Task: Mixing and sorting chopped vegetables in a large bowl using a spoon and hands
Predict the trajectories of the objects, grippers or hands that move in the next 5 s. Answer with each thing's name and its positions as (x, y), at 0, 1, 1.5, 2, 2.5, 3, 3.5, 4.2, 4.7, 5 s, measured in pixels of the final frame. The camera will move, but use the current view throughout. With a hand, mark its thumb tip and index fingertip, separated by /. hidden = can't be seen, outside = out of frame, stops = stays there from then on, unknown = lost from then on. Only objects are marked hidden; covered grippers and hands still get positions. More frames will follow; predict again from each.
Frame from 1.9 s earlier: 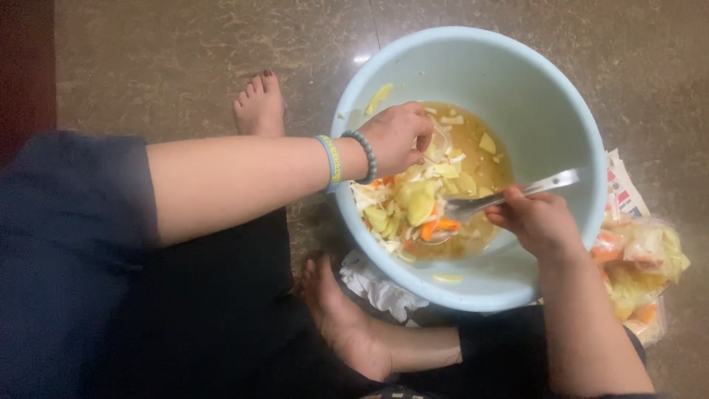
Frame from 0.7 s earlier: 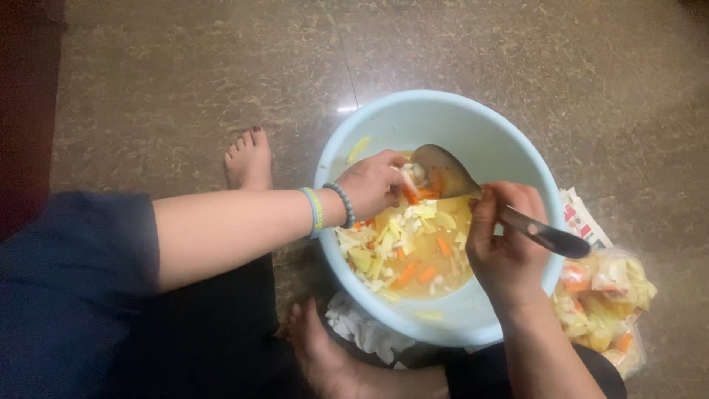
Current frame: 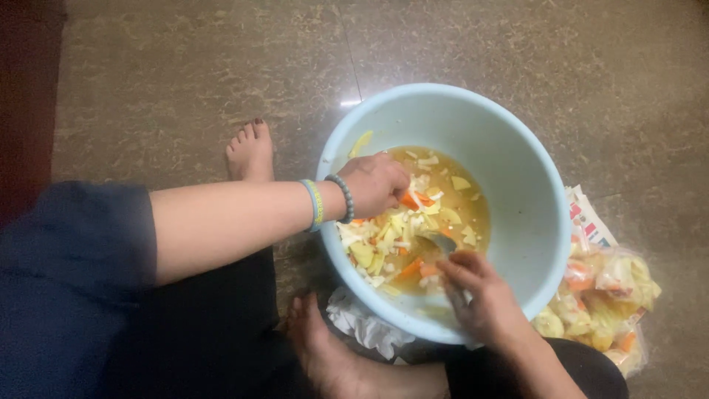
metal serving spoon: (454, 277) (434, 287) stops
small clear plastic bag: (408, 202) (398, 195) (395, 195) (398, 194) (397, 194) (397, 191) (390, 199) (393, 205) (387, 203) (386, 203)
left hand: (392, 208)/(387, 202) (390, 201)/(385, 195) (390, 199)/(381, 195) (390, 198)/(382, 192) (389, 196)/(387, 190) (392, 194)/(392, 184) (390, 193)/(388, 187) (389, 195)/(393, 187) (387, 190)/(387, 186) (386, 194)/(381, 190)
right hand: (449, 285)/(437, 266) (409, 194)/(405, 196) (434, 166)/(433, 164) (411, 190)/(410, 187) (410, 184)/(406, 186) (402, 184)/(402, 189) (405, 209)/(401, 190) (424, 196)/(418, 195) (408, 208)/(399, 197) (397, 212)/(403, 212)

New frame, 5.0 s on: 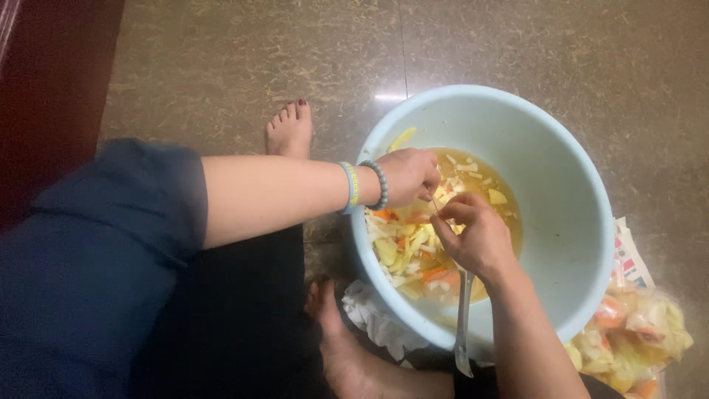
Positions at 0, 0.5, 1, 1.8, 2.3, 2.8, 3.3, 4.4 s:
left hand: (425, 201)/(421, 196) (424, 198)/(426, 193) (426, 198)/(426, 195) (423, 216)/(432, 198) (426, 209)/(425, 201) (426, 206)/(424, 195) (419, 210)/(419, 210) (454, 198)/(431, 213)
right hand: (435, 221)/(441, 222) (435, 220)/(435, 209) (430, 221)/(423, 206) (438, 222)/(438, 219) (447, 217)/(448, 204) (444, 217)/(442, 204) (438, 220)/(443, 204) (442, 203)/(458, 193)

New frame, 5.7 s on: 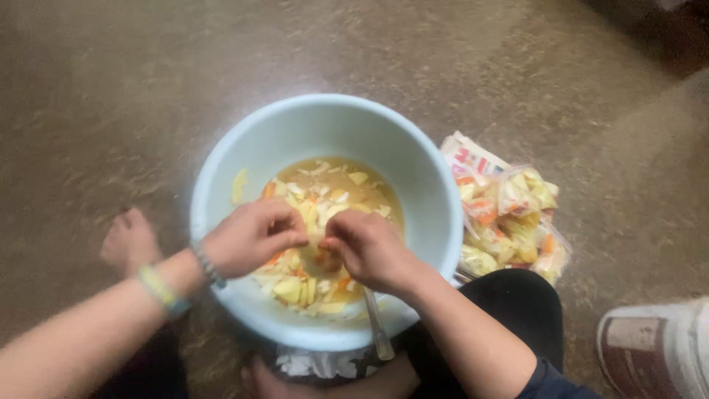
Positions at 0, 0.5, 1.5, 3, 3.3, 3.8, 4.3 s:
small clear plastic bag: (318, 250) (507, 213) (550, 228) stops
crumpled white cloth: (319, 364) (319, 364) (302, 354) (320, 355) stops
left hand: (303, 242)/(297, 238) (261, 196)/(258, 201) (267, 316)/(255, 309) (309, 203)/(308, 196) (300, 203)/(298, 202) (306, 209)/(306, 206) (312, 211)/(310, 208)
right hand: (322, 245)/(330, 244) (569, 194)/(572, 208) (323, 346)/(320, 341) (317, 215)/(322, 218) (306, 218)/(306, 211) (306, 223)/(316, 206) (311, 223)/(320, 206)

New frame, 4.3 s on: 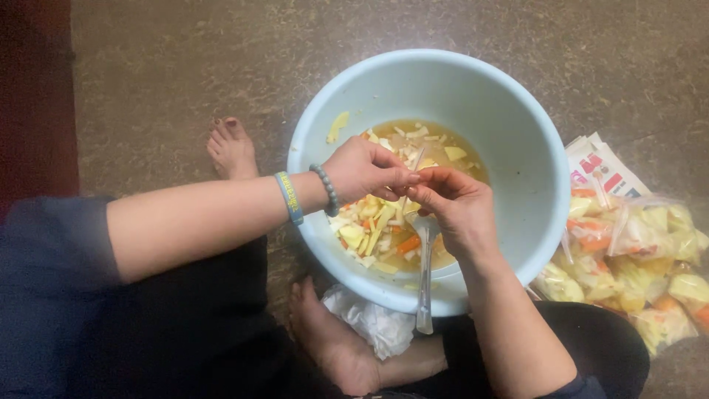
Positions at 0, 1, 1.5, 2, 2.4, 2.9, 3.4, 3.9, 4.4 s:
metal serving spoon: (427, 266) (427, 266) (427, 266) (427, 266) (431, 264) (514, 172) (481, 158) (534, 134) (506, 110)
small clear plastic bag: (412, 164) (407, 146) (420, 163) (420, 179) (366, 149) (365, 146) (365, 151) (378, 146) (381, 163)
left hand: (411, 178)/(408, 175) (421, 177)/(413, 195) (402, 185)/(382, 203) (419, 184)/(407, 178) (371, 142)/(355, 140) (362, 158)/(350, 150) (360, 152)/(344, 146) (359, 161)/(355, 160) (366, 175)/(361, 173)
right hand: (405, 190)/(419, 176) (418, 169)/(420, 172) (443, 187)/(442, 166) (433, 172)/(438, 163) (440, 288)/(413, 274) (515, 159)/(512, 168) (498, 136)/(478, 151) (574, 100)/(544, 123) (494, 74)/(488, 104)

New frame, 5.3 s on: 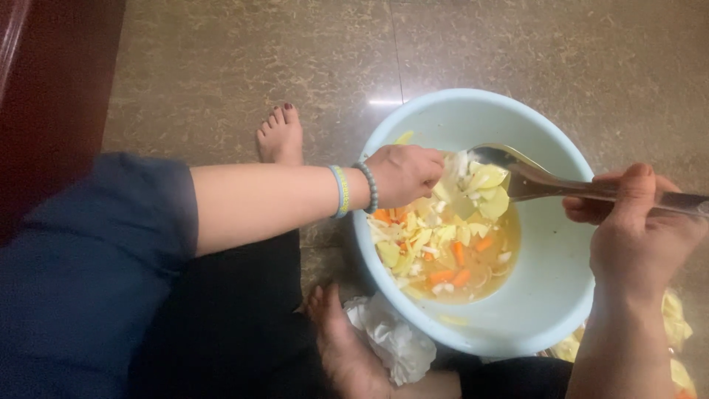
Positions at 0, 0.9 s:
metal serving spoon: (576, 190) (522, 212)
right hand: (644, 163)/(603, 184) (533, 221)/(529, 214)

